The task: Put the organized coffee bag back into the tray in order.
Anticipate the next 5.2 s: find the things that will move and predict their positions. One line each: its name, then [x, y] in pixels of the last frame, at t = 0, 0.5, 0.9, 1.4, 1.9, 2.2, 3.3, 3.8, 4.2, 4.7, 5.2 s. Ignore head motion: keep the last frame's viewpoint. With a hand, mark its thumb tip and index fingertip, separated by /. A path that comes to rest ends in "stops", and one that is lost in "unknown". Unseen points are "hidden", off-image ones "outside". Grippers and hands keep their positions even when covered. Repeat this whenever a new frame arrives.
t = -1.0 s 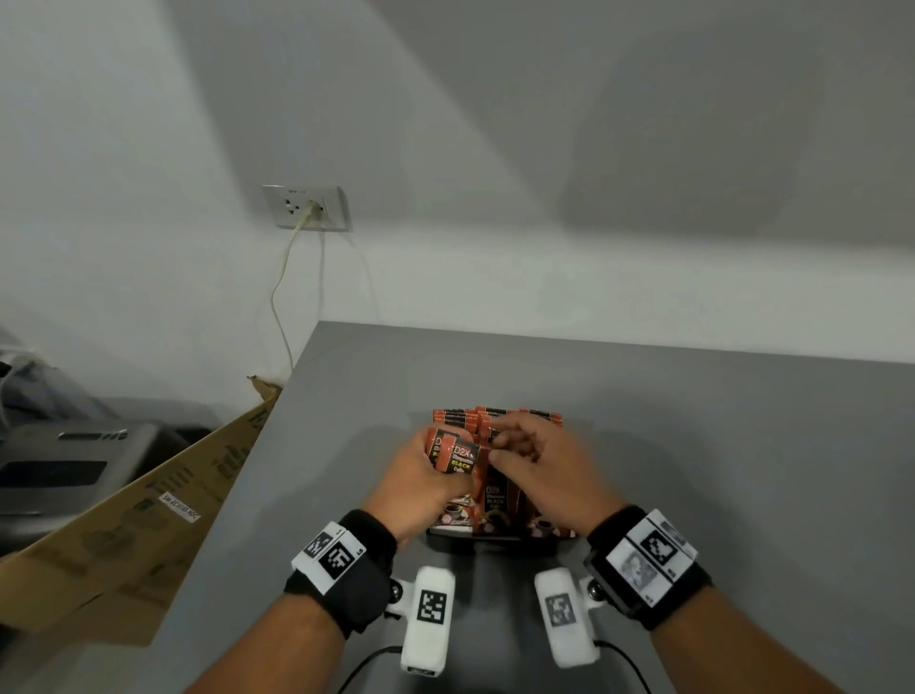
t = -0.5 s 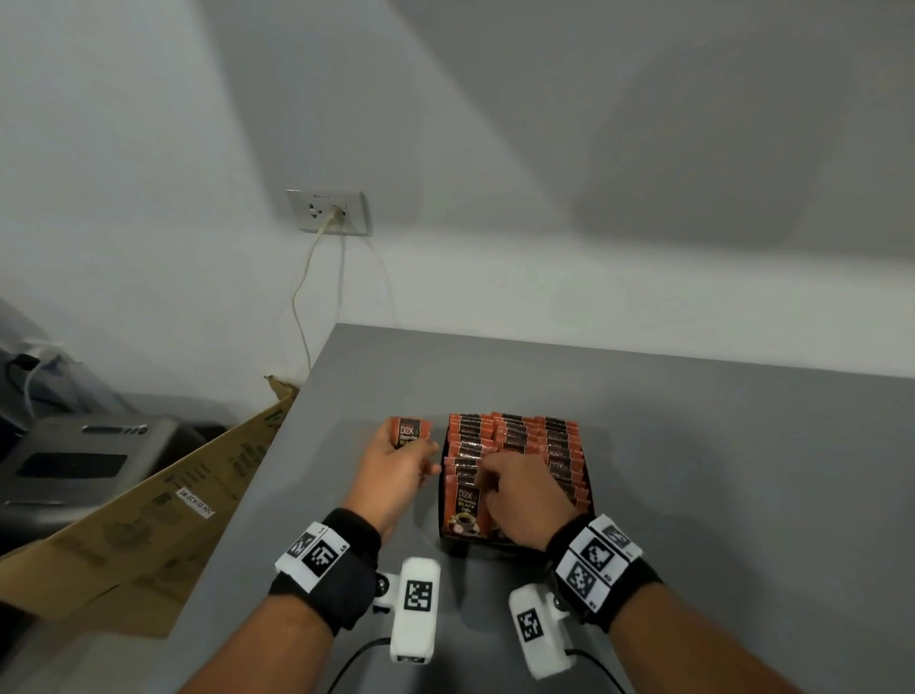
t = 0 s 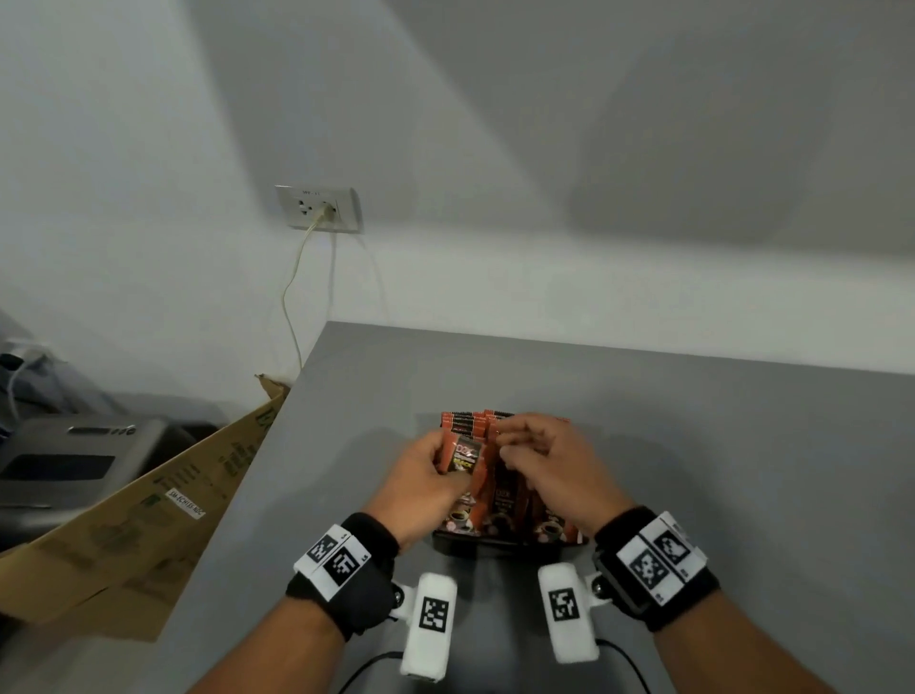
black tray of coffee sachets: [505, 486] [505, 486] [505, 486] [505, 486] [505, 486] [505, 486] [505, 486] [505, 486] [505, 486] [507, 481] [516, 469]
left hand: [474, 479]/[476, 450] [460, 468]/[464, 454] [454, 477]/[458, 467] [481, 503]/[466, 424] [501, 526]/[481, 417] [508, 524]/[485, 417] [524, 515]/[505, 427] [524, 503]/[498, 419] [523, 490]/[497, 412] [434, 475]/[440, 461] [449, 462]/[457, 449]
right hand: [501, 448]/[491, 430] [543, 494]/[534, 487] [527, 491]/[509, 483] [548, 501]/[566, 424] [533, 527]/[549, 423] [529, 523]/[549, 423] [526, 501]/[537, 427] [524, 489]/[541, 422] [523, 479]/[542, 415] [580, 492]/[573, 484] [585, 479]/[578, 470]

